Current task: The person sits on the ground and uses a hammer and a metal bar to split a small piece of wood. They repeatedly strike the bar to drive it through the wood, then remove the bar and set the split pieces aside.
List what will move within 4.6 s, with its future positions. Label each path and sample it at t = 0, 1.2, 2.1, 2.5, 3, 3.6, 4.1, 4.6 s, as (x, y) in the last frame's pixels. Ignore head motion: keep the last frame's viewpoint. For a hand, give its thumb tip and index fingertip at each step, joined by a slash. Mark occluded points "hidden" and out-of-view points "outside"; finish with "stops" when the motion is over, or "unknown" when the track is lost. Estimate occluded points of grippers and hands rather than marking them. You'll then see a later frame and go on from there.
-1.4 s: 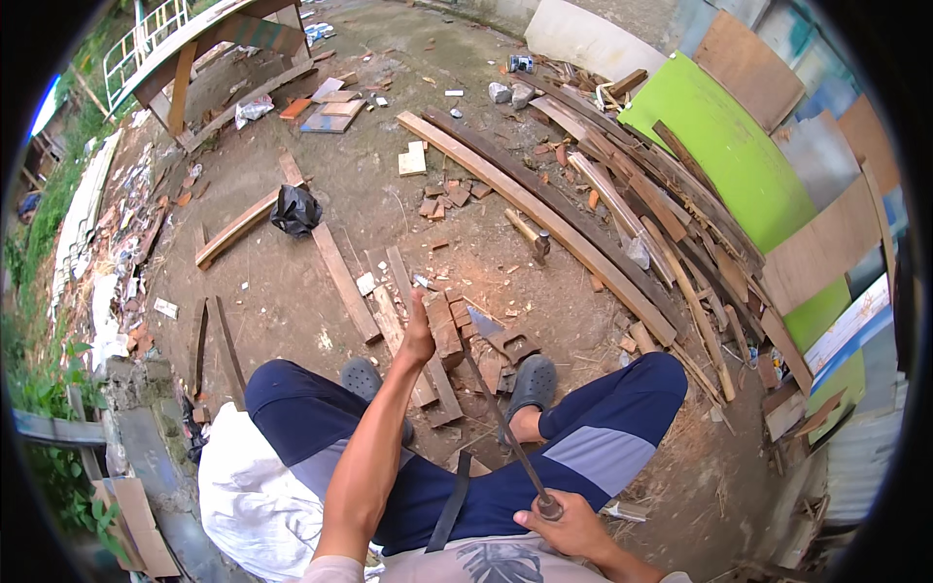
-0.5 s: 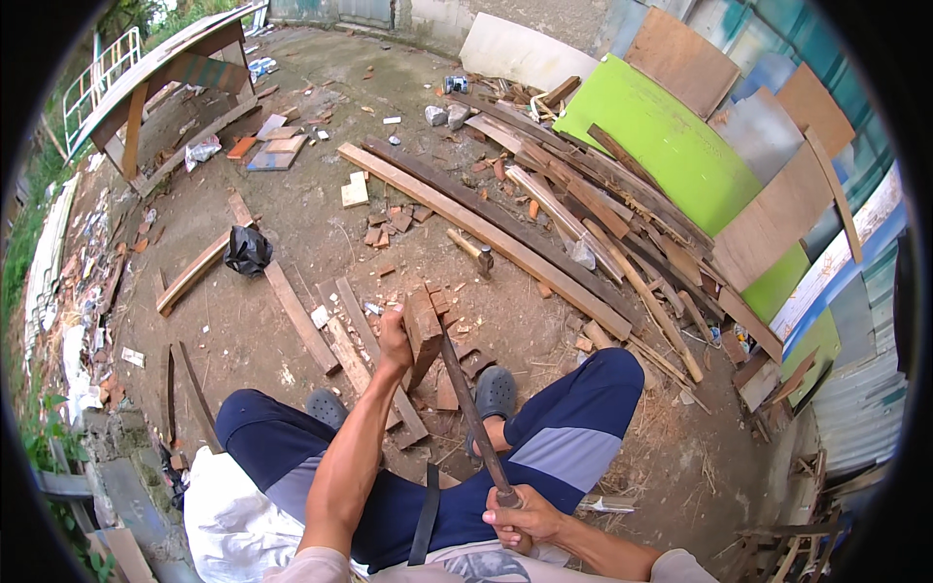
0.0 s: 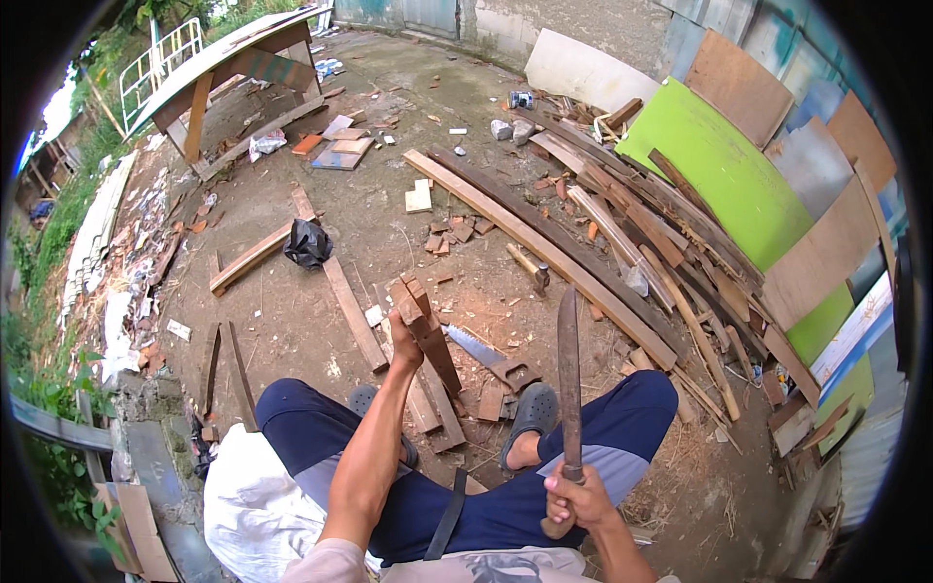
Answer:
machete with wooden handle: (570, 405) (495, 413) (515, 385) (500, 412) (494, 408) (497, 411) (506, 412) (512, 390)
notched brown wooden plank: (427, 334) (439, 333) (417, 331) (432, 335) (435, 335) (461, 329) (478, 328) (470, 323)
left hand: (400, 309)/(428, 310) (418, 307)/(449, 311) (390, 306)/(420, 307) (399, 308)/(437, 315) (416, 312)/(445, 318) (448, 308)/(465, 316) (466, 310)/(466, 308) (455, 303)/(461, 316)
right hand: (547, 480)/(557, 487) (505, 493)/(523, 502) (529, 468)/(545, 475) (520, 480)/(537, 483) (515, 485)/(532, 487) (492, 501)/(511, 506) (494, 502)/(506, 502) (513, 476)/(527, 483)

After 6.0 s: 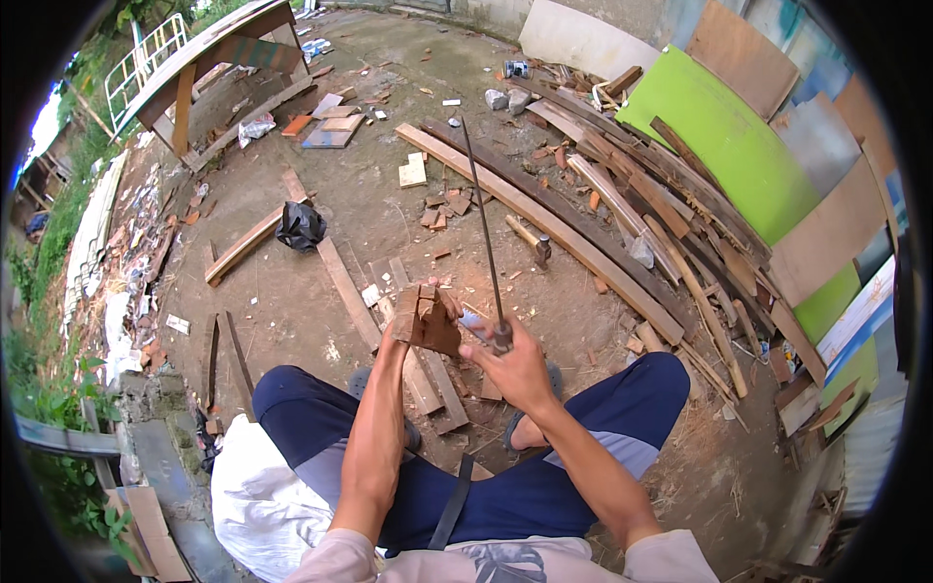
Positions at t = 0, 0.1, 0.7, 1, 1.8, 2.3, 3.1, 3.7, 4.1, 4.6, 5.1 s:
machete with wooden handle: (485, 240) (478, 224) (447, 202) (427, 243) (526, 318) (495, 334) (558, 311) (589, 287) (538, 322) (544, 323) (561, 299)
notched brown wooden plank: (432, 322) (426, 321) (415, 299) (411, 297) (430, 288) (432, 291) (443, 304) (431, 314) (435, 311) (435, 310) (449, 310)
left hand: (431, 278)/(449, 311) (428, 276)/(447, 308) (357, 306)/(410, 264) (347, 288)/(393, 259) (374, 260)/(425, 250) (378, 262)/(429, 254) (398, 263)/(454, 273) (379, 275)/(441, 281) (378, 271)/(446, 279) (389, 266)/(444, 270) (401, 268)/(452, 279)
right hand: (464, 348)/(488, 342) (452, 338)/(477, 330) (418, 294)/(441, 284) (452, 326)/(466, 314) (527, 403)/(538, 395) (510, 403)/(524, 399) (615, 356)/(632, 344) (644, 320)/(660, 311) (584, 384)/(600, 367) (598, 374)/(612, 354) (637, 334)/(654, 316)

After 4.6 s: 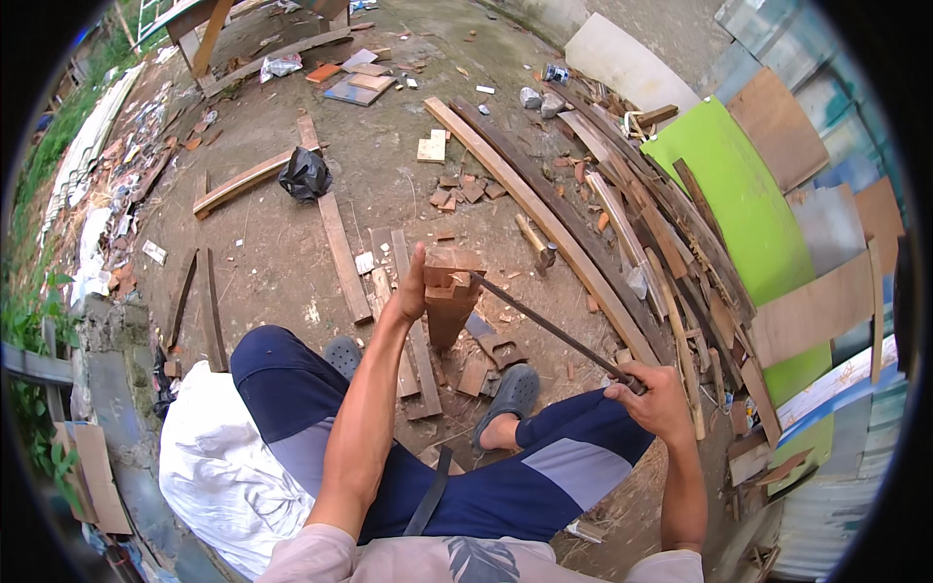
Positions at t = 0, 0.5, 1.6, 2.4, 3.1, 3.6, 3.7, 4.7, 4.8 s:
machete with wooden handle: (560, 334) (590, 317) (636, 316) (619, 330) (589, 363) (528, 341) (532, 329) (558, 355) (565, 356)
notched brown wooden plank: (450, 296) (460, 297) (484, 311) (476, 325) (486, 312) (467, 276) stops
left hand: (417, 240)/(466, 256) (423, 244)/(467, 267) (464, 262)/(484, 289) (470, 275)/(497, 291) (455, 272)/(485, 287) (440, 238)/(464, 254) (443, 240)/(464, 254) (635, 324)/(656, 257) (664, 330)/(689, 263)
right hand: (603, 394)/(617, 378) (655, 366)/(671, 353) (725, 344)/(745, 336) (695, 363)/(719, 357) (632, 426)/(652, 437) (549, 411)/(566, 422) (561, 402)/(577, 415) (560, 377)/(571, 390) (566, 383)/(577, 395)

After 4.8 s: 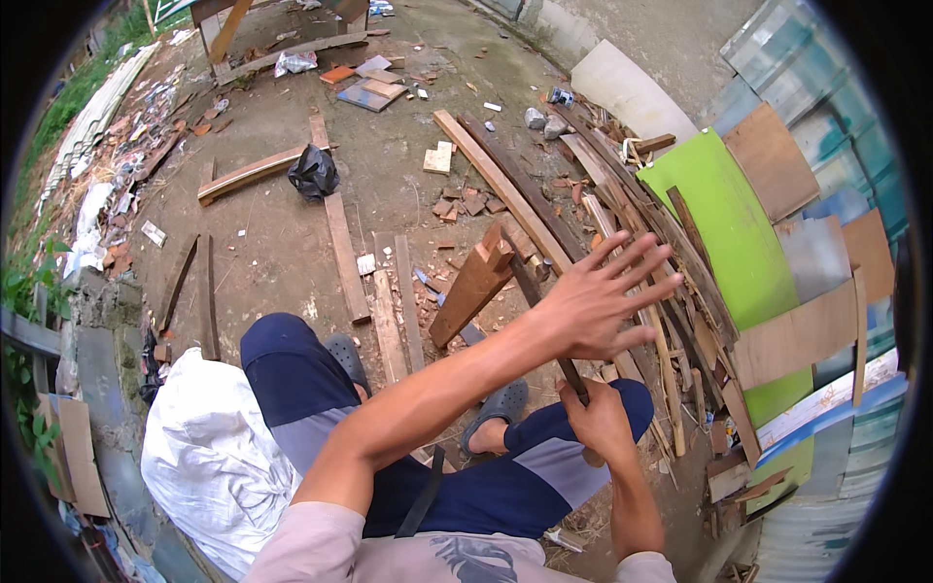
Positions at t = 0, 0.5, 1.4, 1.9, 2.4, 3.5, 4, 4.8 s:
machete with wooden handle: (563, 360) (562, 341) (582, 335) (563, 351) (594, 361) (512, 316) (516, 310) (528, 318)
notched brown wooden plank: (477, 280) (498, 269) (519, 272) (512, 278) (521, 285) (451, 279) (468, 292) (481, 296)
left hand: (656, 336)/(680, 278) (518, 251)/(508, 220) (493, 259)/(488, 280) (480, 261)/(480, 286) (491, 270)/(487, 291) (418, 277)/(445, 265) (430, 273)/(470, 273) (452, 273)/(482, 271)
right hand: (563, 385)/(571, 398) (563, 408)/(569, 407) (586, 402)/(592, 410) (546, 418)/(561, 434) (599, 441)/(608, 453) (498, 388)/(505, 398) (506, 385)/(512, 397) (503, 376)/(504, 399)

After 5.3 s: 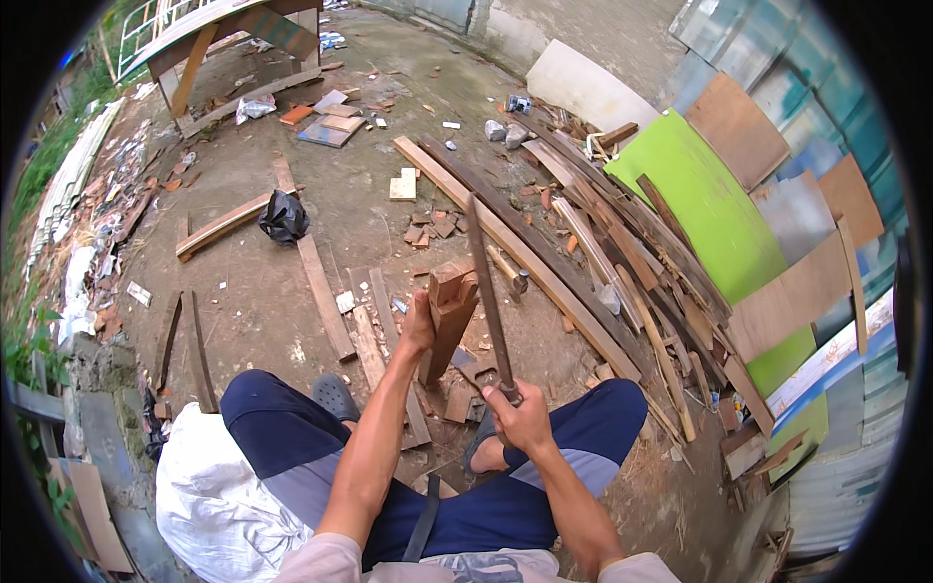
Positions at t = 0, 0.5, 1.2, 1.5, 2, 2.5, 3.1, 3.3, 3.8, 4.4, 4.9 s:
machete with wooden handle: (493, 318) (488, 317) (479, 317) (489, 331) (474, 326) (500, 320) (500, 339) (510, 287) (506, 232) (487, 357) (479, 351)
notched brown wooden plank: (450, 313) (451, 314) (443, 310) (449, 320) (436, 311) (436, 308) (436, 307) (426, 304) (427, 315) (434, 314) (437, 317)
left hand: (413, 290)/(451, 289) (414, 294)/(439, 284) (416, 286)/(441, 282) (418, 293)/(444, 290) (400, 289)/(429, 291) (401, 284)/(434, 278) (395, 282)/(438, 278) (385, 280)/(426, 273) (388, 284)/(419, 267) (393, 289)/(435, 282) (396, 289)/(437, 288)
right hand: (486, 390)/(492, 406) (473, 393)/(478, 408) (479, 397)/(484, 407) (478, 413)/(481, 428) (470, 402)/(475, 413) (482, 407)/(488, 424) (481, 417)/(485, 429) (493, 358)/(496, 374) (486, 253)/(493, 272) (486, 431)/(493, 441) (473, 422)/(480, 432)

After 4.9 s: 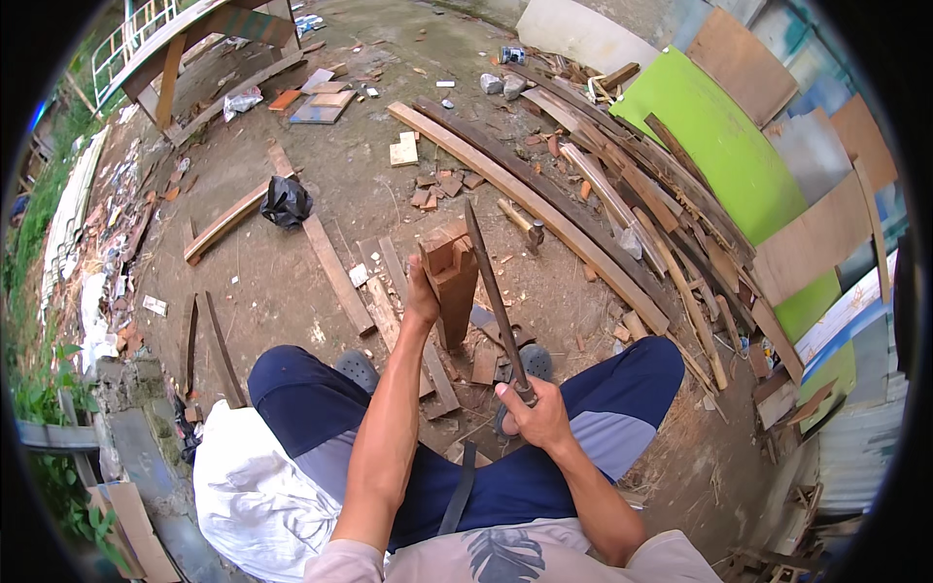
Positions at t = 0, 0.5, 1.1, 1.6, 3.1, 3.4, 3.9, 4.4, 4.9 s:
machete with wooden handle: (499, 310) (572, 300) (566, 336) (542, 336) (523, 328) (559, 290) (522, 313) (516, 278) (559, 312)
notched brown wooden plank: (452, 280) (452, 277) (448, 276) (449, 276) (452, 263) (467, 251) (477, 256) (479, 259) (456, 267)
left hand: (405, 255)/(450, 250) (403, 259)/(447, 248) (401, 258)/(444, 248) (401, 255)/(451, 246) (418, 259)/(448, 244) (446, 267)/(462, 252) (458, 272)/(465, 254) (461, 273)/(467, 254) (438, 280)/(451, 252)
right hand: (498, 387)/(506, 397) (528, 387)/(530, 404) (516, 403)/(524, 417) (513, 408)/(520, 416) (504, 399)/(514, 407) (516, 375)/(520, 383) (519, 370)/(517, 398) (507, 354)/(517, 376) (541, 349)/(536, 376)

